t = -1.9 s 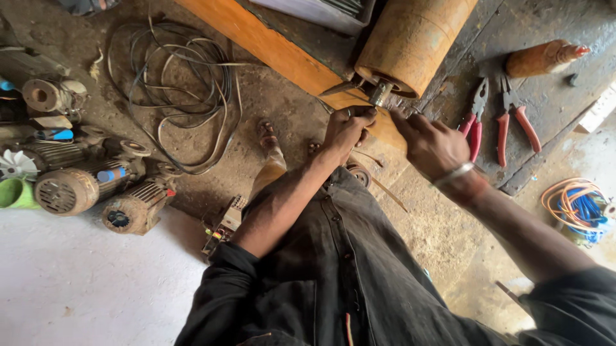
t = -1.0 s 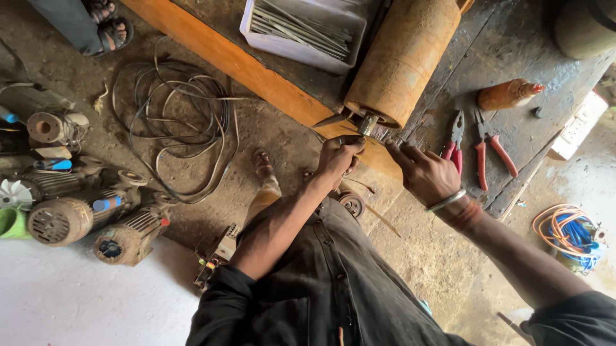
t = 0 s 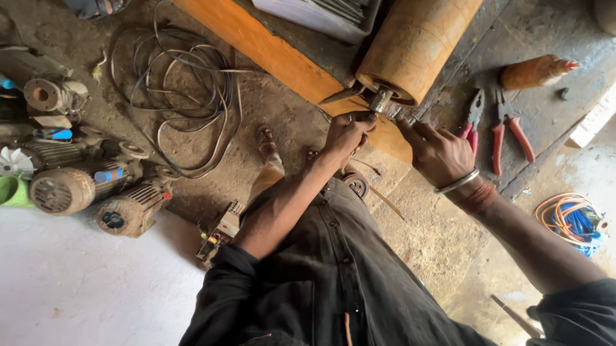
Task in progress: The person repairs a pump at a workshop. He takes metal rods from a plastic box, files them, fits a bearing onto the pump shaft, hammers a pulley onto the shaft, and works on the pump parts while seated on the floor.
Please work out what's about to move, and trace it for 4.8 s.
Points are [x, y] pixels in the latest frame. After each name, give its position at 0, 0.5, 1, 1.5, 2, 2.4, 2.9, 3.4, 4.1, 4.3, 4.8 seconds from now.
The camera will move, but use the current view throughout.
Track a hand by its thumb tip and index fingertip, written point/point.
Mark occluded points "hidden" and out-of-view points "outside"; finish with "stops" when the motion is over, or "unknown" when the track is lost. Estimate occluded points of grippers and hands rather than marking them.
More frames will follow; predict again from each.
thin metal rod: [371, 116] [370, 117] [369, 117] [370, 116] [367, 115] [355, 132] [355, 176] [346, 167] [315, 157] [306, 152] [318, 165]
long flat metal file blade: [383, 114] [372, 111] [379, 113] [374, 111] [414, 130] [483, 156] [401, 149] [384, 143] [367, 155] [402, 170] [385, 204]
left hand: [373, 119]/[373, 123] [372, 118]/[374, 122] [372, 120]/[373, 122] [373, 119]/[375, 121] [370, 117]/[371, 119] [356, 139]/[352, 147] [364, 176]/[359, 164] [344, 172]/[343, 158] [327, 157]/[322, 149] [319, 156]/[315, 152] [328, 170]/[327, 163]
right hand: [412, 135]/[391, 114] [412, 133]/[391, 114] [411, 134]/[390, 112] [414, 135]/[392, 114] [446, 149]/[427, 130] [453, 182]/[466, 168] [388, 172]/[387, 155] [368, 164]/[368, 156] [358, 173]/[354, 160] [382, 186]/[384, 166] [358, 217]/[366, 206]

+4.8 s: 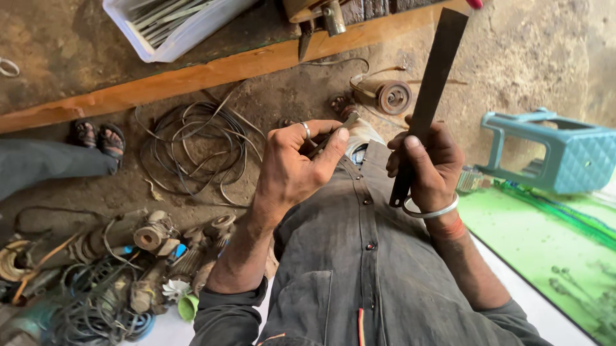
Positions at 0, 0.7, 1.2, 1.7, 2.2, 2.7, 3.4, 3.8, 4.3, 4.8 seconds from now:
thin metal rod: [333, 136] [341, 112] [351, 93] [329, 65] [352, 54] [351, 46] [348, 48] [346, 57] stops
long flat metal file blade: [427, 104] [406, 114] [387, 113] [352, 85] [369, 72] [368, 62] [370, 39] [370, 45] [365, 31] [367, 43]
left hand: [344, 133]/[340, 126] [351, 121]/[352, 110] [330, 80]/[329, 59] outside outside [315, 3]/outside [318, 9]/[342, 4] [319, 20]/[342, 16] [322, 10]/[339, 7] [328, 33]/[347, 11]
right hand: [411, 138]/[410, 121] [383, 139]/[380, 129] [362, 122]/[356, 120] [332, 92]/[329, 91] [355, 74]/[353, 76] [351, 68]/[353, 62] [352, 66]/[351, 60] [351, 78]/[351, 74] stops

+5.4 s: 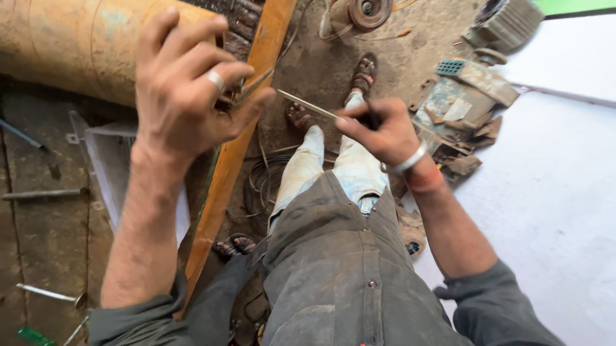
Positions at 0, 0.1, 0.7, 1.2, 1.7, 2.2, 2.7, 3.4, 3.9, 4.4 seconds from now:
thin metal rod: [313, 107] [353, 113] [410, 60] outside outside outside outside [392, 11] [416, 11] [414, 13]
long flat metal file blade: [373, 113] [421, 86] outside outside outside outside [451, 57] [425, 18] [448, 31] [450, 32]
left hand: [265, 90]/[248, 72] [285, 101]/[269, 100] [375, 74]/[378, 66] [422, 17]/[420, 2] [371, 16]/[368, 12] [352, 26]/[350, 17] [356, 34]/[346, 16] [360, 33]/outside [361, 34]/outside [357, 34]/outside
right hand: [343, 125]/[344, 120] [377, 135]/[376, 131] [518, 45]/[485, 53] outside outside outside [434, 69]/[432, 62] [396, 11]/[399, 3] [417, 13]/[425, 4] [413, 15]/[421, 5]

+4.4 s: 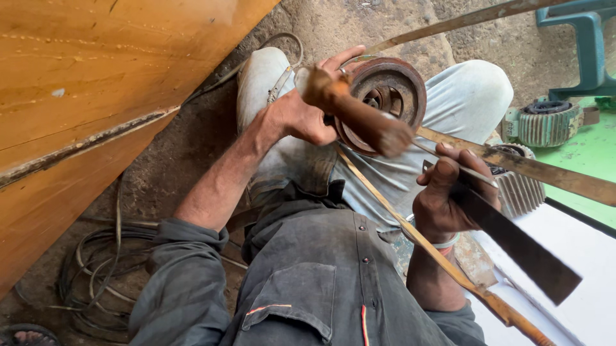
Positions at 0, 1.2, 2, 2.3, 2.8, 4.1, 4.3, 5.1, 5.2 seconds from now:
thin metal rod: [448, 161] hidden hidden hidden hidden hidden hidden [360, 213] [360, 213]
long flat metal file blade: [510, 240] [343, 205] [355, 199] [355, 199] [355, 199] [355, 199] [355, 196] [375, 194] [374, 191]
left hand: [332, 127]/[356, 57] [320, 127]/[355, 63] [329, 122]/[354, 58] [326, 120]/[354, 61] [332, 124]/[356, 64] [320, 138]/[347, 63] [332, 136]/[353, 56] [328, 207]/[327, 193] [338, 210]/[338, 192]
right hand: [445, 164]/[465, 153] [361, 224]/[357, 211] [365, 164]/[372, 140] [354, 160]/[370, 118] [363, 170]/[373, 109] [375, 194]/[378, 181] [367, 212]/[369, 193] [396, 214]/[397, 203] [392, 216]/[394, 205]

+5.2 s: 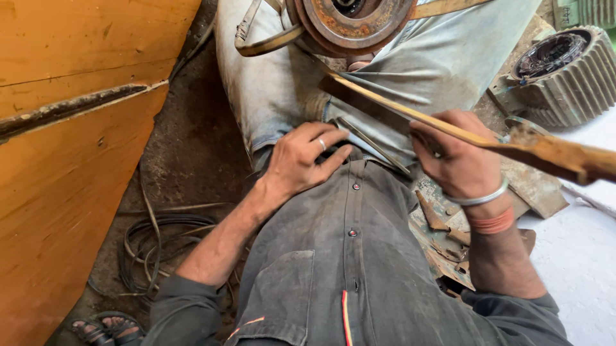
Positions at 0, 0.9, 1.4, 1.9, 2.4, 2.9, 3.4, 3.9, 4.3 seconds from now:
thin metal rod: [373, 146] [363, 151] [367, 160] [367, 164] [432, 132] [444, 14] outside [409, 12] [420, 14]
long flat metal file blade: [380, 111] [395, 121] stops
left hand: [347, 147]/[343, 127] [324, 147]/[336, 141] [325, 137]/[324, 116] [334, 131]/[335, 111] [299, 93]/[300, 83] [294, 50]/[264, 3] [328, 50]/outside [314, 49]/outside [331, 69]/outside
right hand: [414, 141]/[413, 127] [372, 165]/[375, 148] [376, 174]/[371, 164] [376, 179]/[369, 171] [435, 132]/[427, 132] [426, 19]/[448, 3] [397, 9]/outside [392, 19]/outside [390, 67]/[398, 9]

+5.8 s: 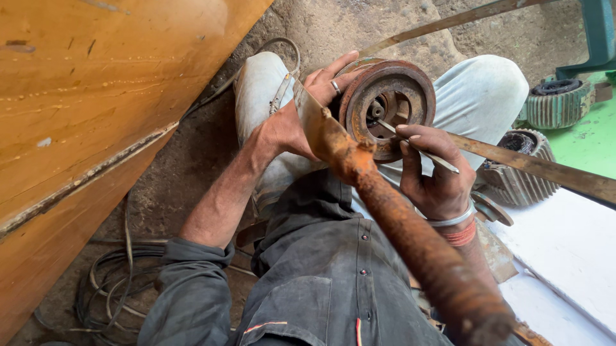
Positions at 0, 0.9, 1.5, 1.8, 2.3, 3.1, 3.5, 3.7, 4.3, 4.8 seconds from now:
thin metal rod: [418, 146] [414, 141] [425, 150] [431, 135] [376, 94] [359, 112] [367, 115] [372, 116] [391, 143] [508, 177]
small metal ring washer: hidden hidden hidden hidden hidden hidden hidden hidden [373, 142] [356, 151]
left hand: [343, 165]/[364, 69] [344, 163]/[365, 70] [329, 136]/[352, 54] [329, 127]/[349, 69] [326, 130]/[351, 57] [332, 135]/[355, 99] [333, 133]/[353, 88] [331, 142]/[343, 82] [357, 156]/[370, 149] [336, 151]/[351, 148]
right hand: [405, 141]/[417, 134] [399, 135]/[407, 129] [397, 168]/[425, 139] [419, 142]/[428, 132] [380, 117]/[382, 99] [371, 117]/[391, 118] [363, 131]/[391, 126] [373, 127]/[387, 116] [376, 165]/[388, 136] [497, 172]/[481, 138]

